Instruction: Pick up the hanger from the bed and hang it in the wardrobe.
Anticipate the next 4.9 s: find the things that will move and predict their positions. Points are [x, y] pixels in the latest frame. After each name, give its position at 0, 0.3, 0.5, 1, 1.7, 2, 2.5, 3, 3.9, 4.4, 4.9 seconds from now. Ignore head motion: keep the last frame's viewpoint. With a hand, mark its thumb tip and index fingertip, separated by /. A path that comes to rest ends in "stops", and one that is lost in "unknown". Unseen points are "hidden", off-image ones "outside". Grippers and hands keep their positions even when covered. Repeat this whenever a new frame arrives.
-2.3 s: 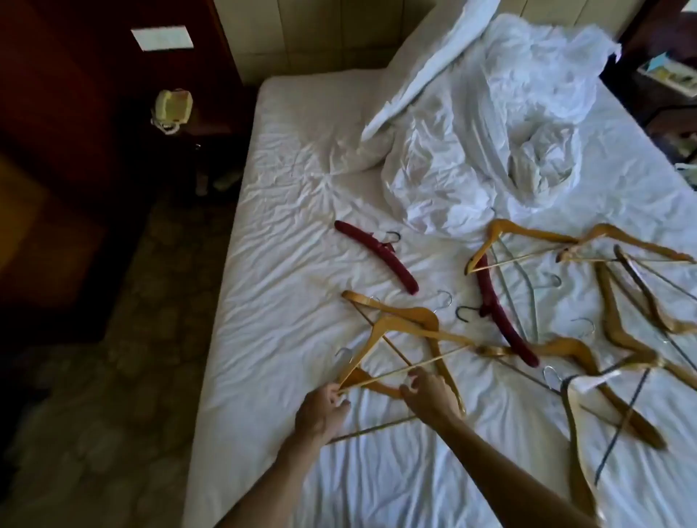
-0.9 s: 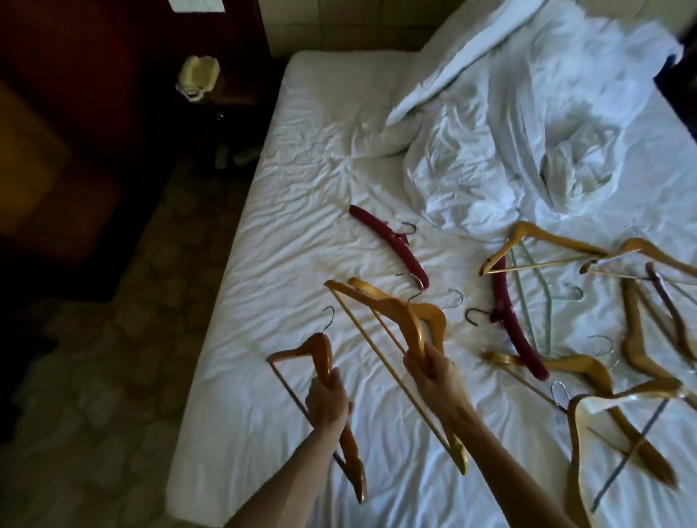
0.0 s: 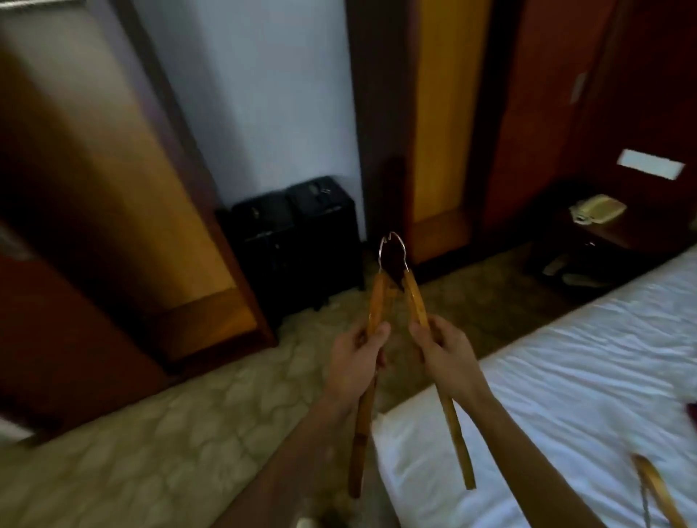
slim darker wooden hanger: [372, 332] [189, 274] [107, 241] [64, 167] [71, 65] [74, 40] [95, 30] [107, 40] hidden hidden hidden
slim light wooden hanger: [425, 327] [235, 262] [152, 227] [103, 159] [94, 61] [87, 36] [102, 27] [111, 38] hidden hidden hidden
left hand: [384, 326]/[387, 351] [199, 270]/[205, 295] [116, 234]/[126, 259] [67, 161]/[81, 172] [74, 59]/[82, 68] [73, 32]/[83, 43] [93, 23]/[109, 37] [109, 40]/[119, 50] [164, 171]/[168, 177] [190, 280]/[187, 282] [186, 327]/[178, 330]
right hand: [414, 327]/[411, 336] [227, 267]/[223, 267] [141, 224]/[142, 234] [90, 154]/[93, 164] [84, 55]/[89, 62] [79, 28]/[85, 42] [95, 20]/[98, 35] [106, 33]/[107, 48] [162, 177]/[169, 176] [188, 283]/[201, 285] [165, 365]/[165, 368]

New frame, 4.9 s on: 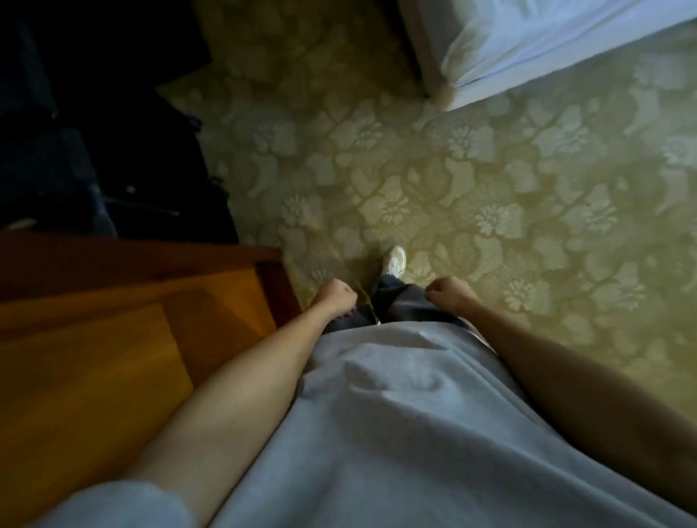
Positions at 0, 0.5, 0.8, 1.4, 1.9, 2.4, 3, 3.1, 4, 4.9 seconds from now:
left hand: [350, 297]/[356, 309] [435, 184]/[440, 192] [448, 133]/[455, 136] outside outside outside outside outside outside outside
right hand: [429, 296]/[427, 300] [539, 248]/[531, 253] [605, 118]/[593, 122] outside outside outside outside outside outside outside

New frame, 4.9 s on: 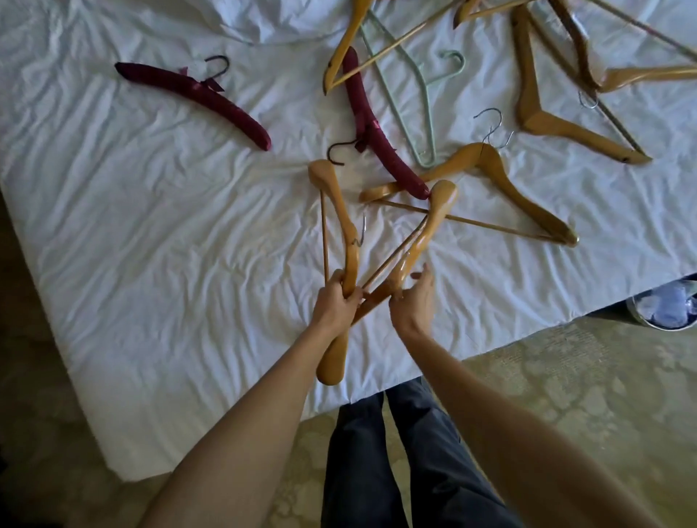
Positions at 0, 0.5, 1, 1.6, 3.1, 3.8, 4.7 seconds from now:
wide-shouldered wooden hanger: [346, 267] [342, 264] [222, 311] hidden hidden hidden hidden
glossy wide-shouldered wooden hanger: [397, 274] [391, 273] [438, 276] hidden hidden hidden hidden
left hand: [360, 286]/[354, 286] [360, 274]/[357, 279] [250, 308]/[264, 351] unknown
right hand: [396, 291]/[413, 267] [369, 296]/[381, 293] [403, 327]/[425, 312] unknown

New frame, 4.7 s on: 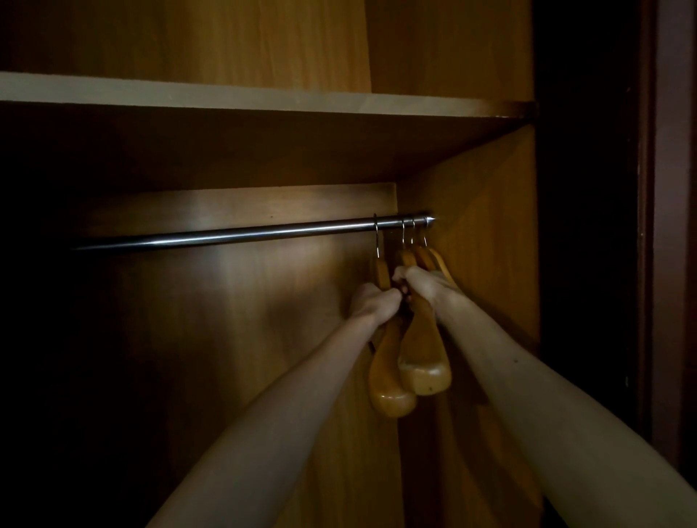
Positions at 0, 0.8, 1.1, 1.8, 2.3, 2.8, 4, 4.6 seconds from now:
wide-shouldered wooden hanger: [384, 299] [399, 332] stops
glossy wide-shouldered wooden hanger: [415, 292] [438, 316] stops
left hand: [404, 290]/[403, 299] [375, 398]/[381, 399] outside outside unknown
right hand: [394, 281]/[397, 288] [455, 435]/[443, 434] outside unknown

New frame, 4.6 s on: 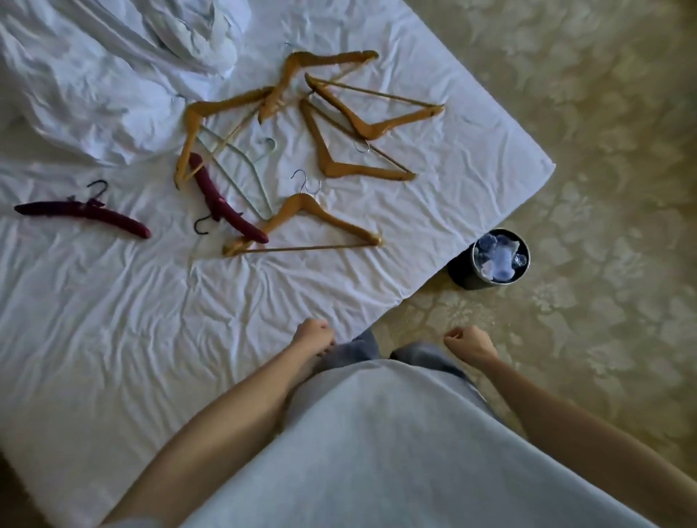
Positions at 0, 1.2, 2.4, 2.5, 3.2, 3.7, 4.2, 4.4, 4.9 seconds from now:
wide-shouldered wooden hanger with worn tip: [302, 218] [302, 217] [327, 196] [313, 194] outside hidden hidden hidden hidden
slim notched wooden hanger: [340, 156] [343, 161] [362, 151] [349, 147] [8, 513] hidden hidden hidden hidden
left hand: [329, 332]/[334, 343] [327, 210]/[312, 221] [339, 187]/[345, 201] [329, 183]/[333, 197] outside unknown
right hand: [449, 343]/[446, 349] [355, 178]/[351, 168] [360, 160]/[361, 160] [342, 154]/[342, 154] outside unknown

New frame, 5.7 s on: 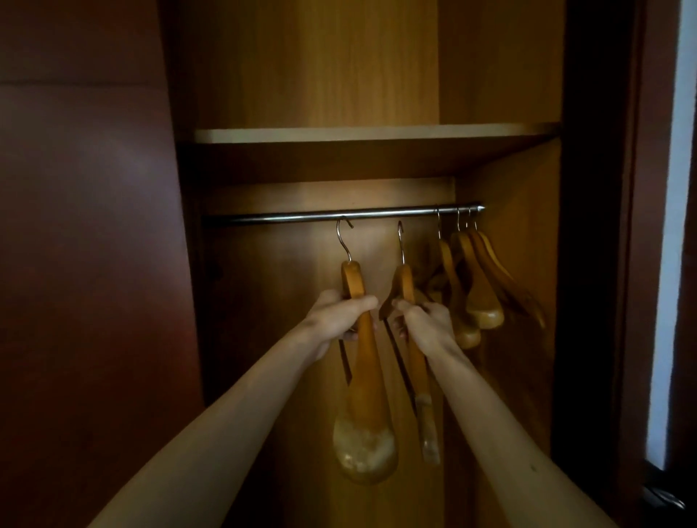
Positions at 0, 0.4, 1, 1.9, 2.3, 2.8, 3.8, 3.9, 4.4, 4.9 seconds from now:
wide-shouldered wooden hanger with worn tip: [357, 314] [389, 271] [401, 259] [423, 271] [417, 285] hidden hidden hidden hidden hidden
slim notched wooden hanger: [408, 310] [425, 266] [429, 257] [442, 268] [429, 280] hidden hidden hidden hidden hidden
left hand: [380, 301]/[378, 311] [404, 261]/[403, 266] [412, 249]/[411, 254] [434, 258]/[435, 267] [408, 291]/[416, 300] [429, 513]/[432, 499] outside outside unknown
right hand: [399, 303]/[393, 309] [416, 256]/[410, 266] [420, 251]/[420, 258] [435, 248]/[429, 272] [429, 286]/[430, 291] [441, 508]/[440, 500] outside unknown

